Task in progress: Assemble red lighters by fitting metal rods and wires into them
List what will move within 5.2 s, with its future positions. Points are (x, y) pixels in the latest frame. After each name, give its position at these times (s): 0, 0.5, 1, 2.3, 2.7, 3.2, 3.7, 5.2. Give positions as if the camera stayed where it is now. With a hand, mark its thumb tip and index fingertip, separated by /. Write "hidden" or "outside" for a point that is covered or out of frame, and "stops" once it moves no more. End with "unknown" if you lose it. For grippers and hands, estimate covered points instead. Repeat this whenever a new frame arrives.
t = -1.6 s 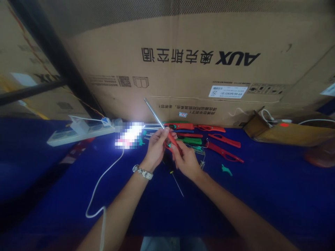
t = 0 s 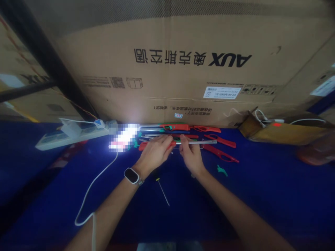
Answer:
red lighter with long metal rod: (172, 144) (168, 145) (167, 146) (167, 145) (169, 143) (173, 143) (175, 142) (181, 139)
left hand: (174, 145)/(173, 148) (168, 146)/(167, 149) (167, 147)/(166, 148) (168, 145)/(169, 145) (170, 150)/(173, 143) (169, 148)/(170, 144) (168, 148)/(172, 144) (175, 147)/(172, 150)
right hand: (182, 135)/(183, 149) (177, 138)/(180, 148) (175, 139)/(176, 149) (168, 143)/(173, 152) (172, 141)/(174, 145) (173, 142)/(176, 142) (178, 138)/(177, 138) (176, 138)/(175, 141)

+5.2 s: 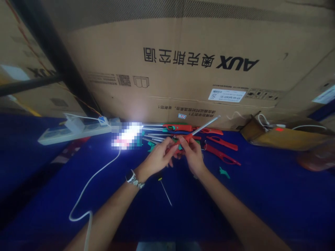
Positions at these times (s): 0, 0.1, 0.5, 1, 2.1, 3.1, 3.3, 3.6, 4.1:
red lighter with long metal rod: (185, 139) (184, 138) (184, 140) (180, 135) (152, 147) (150, 148) (149, 148) (150, 141) (144, 147)
left hand: (179, 146)/(175, 150) (179, 146)/(175, 149) (182, 143)/(179, 153) (177, 140)/(178, 158) (140, 125)/(140, 141) (150, 127)/(148, 128) (148, 126)/(146, 128) (142, 123)/(146, 135) (137, 130)/(133, 143)
right hand: (181, 138)/(179, 141) (180, 137)/(178, 141) (180, 135)/(179, 142) (175, 138)/(170, 139) (167, 165)/(169, 149) (160, 159)/(163, 162) (161, 157)/(158, 161) (171, 156)/(162, 144) (166, 163)/(164, 155)

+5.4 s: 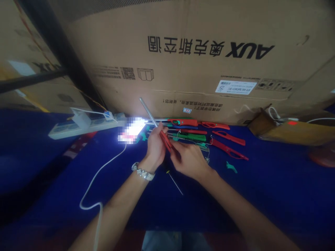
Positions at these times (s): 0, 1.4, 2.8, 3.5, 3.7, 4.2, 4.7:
red lighter with long metal rod: (162, 134) (171, 130) (169, 134) (164, 130) (164, 132) (162, 137) (152, 137)
black and yellow screwdriver: (168, 172) (168, 172) (168, 172) (168, 172) (168, 172) (168, 172) (184, 165)
left hand: (163, 119)/(162, 131) (176, 123)/(178, 134) (173, 120)/(175, 135) (164, 117)/(167, 129) (166, 117)/(169, 127) (166, 117)/(161, 132) (151, 113)/(149, 129)
right hand: (172, 152)/(167, 141) (173, 141)/(168, 139) (171, 143)/(171, 153) (169, 150)/(169, 150) (167, 151)/(169, 160) (165, 152)/(177, 164) (174, 162)/(181, 166)

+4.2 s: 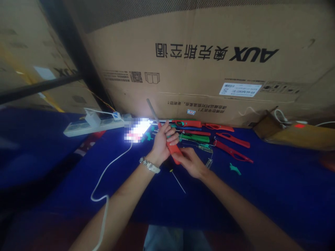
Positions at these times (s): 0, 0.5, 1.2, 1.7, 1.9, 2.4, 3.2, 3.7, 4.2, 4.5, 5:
red lighter with long metal rod: (166, 137) (157, 136) (162, 145) (159, 143) (159, 142) (169, 144) stops
black and yellow screwdriver: (172, 171) (188, 164) (182, 134) (192, 131) (198, 131) (199, 127) (197, 130) (205, 129) stops
left hand: (171, 117)/(166, 132) (157, 113)/(155, 129) (165, 127)/(163, 139) (160, 126)/(159, 137) (159, 125)/(159, 136) (179, 130)/(179, 136) (179, 131)/(178, 138) (180, 134)/(176, 139) (182, 136)/(177, 144) stops
right hand: (170, 151)/(181, 163) (178, 161)/(184, 165) (181, 135)/(181, 134) (189, 129)/(189, 131) (195, 130)/(194, 132) (200, 124)/(199, 125) (197, 130)/(197, 129) (204, 127)/(204, 127) (205, 124)/(204, 127) stops

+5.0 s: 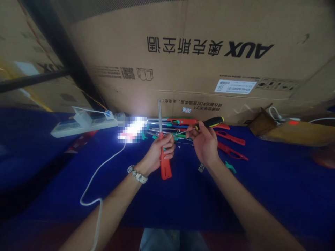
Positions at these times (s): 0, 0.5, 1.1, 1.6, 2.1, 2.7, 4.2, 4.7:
red lighter with long metal rod: (163, 145) (156, 140) (152, 135) (153, 135) (152, 139) (156, 144) (156, 148) (153, 148)
black and yellow screwdriver: (197, 127) (197, 127) (195, 131) (192, 130) (191, 131) (196, 126) (188, 134) (188, 133)
left hand: (176, 135)/(170, 144) (159, 119)/(154, 134) (148, 116)/(148, 131) (147, 114)/(149, 131) (143, 119)/(149, 136) (146, 133)/(154, 137) (176, 155)/(179, 149) (180, 150)/(179, 142)
right hand: (199, 122)/(198, 125) (197, 123)/(196, 126) (191, 129)/(191, 131) (187, 128)/(188, 132) (186, 129)/(186, 131) (194, 127)/(186, 130) (183, 136)/(180, 138) (179, 135)/(182, 134)

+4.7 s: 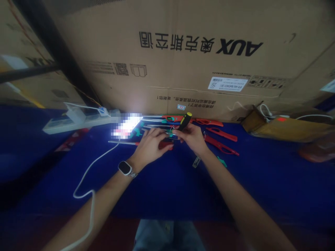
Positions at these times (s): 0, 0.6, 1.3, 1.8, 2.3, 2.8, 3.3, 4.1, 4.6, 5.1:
black and yellow screwdriver: (180, 129) (169, 128) (169, 126) (168, 126) (166, 128) (169, 128) stops
left hand: (173, 146)/(172, 138) (174, 138)/(168, 137) (169, 135)/(167, 136) (169, 137)/(173, 138) (172, 136)/(172, 143) (170, 136)/(171, 140) (162, 149)/(164, 144) stops
right hand: (171, 131)/(175, 130) (163, 129)/(166, 129) (160, 125)/(173, 122) (163, 128)/(170, 127) (164, 129)/(165, 128) (161, 128)/(165, 122) (162, 128)/(176, 129) (163, 129)/(166, 127) (163, 128)/(166, 126) (163, 132)/(175, 130)

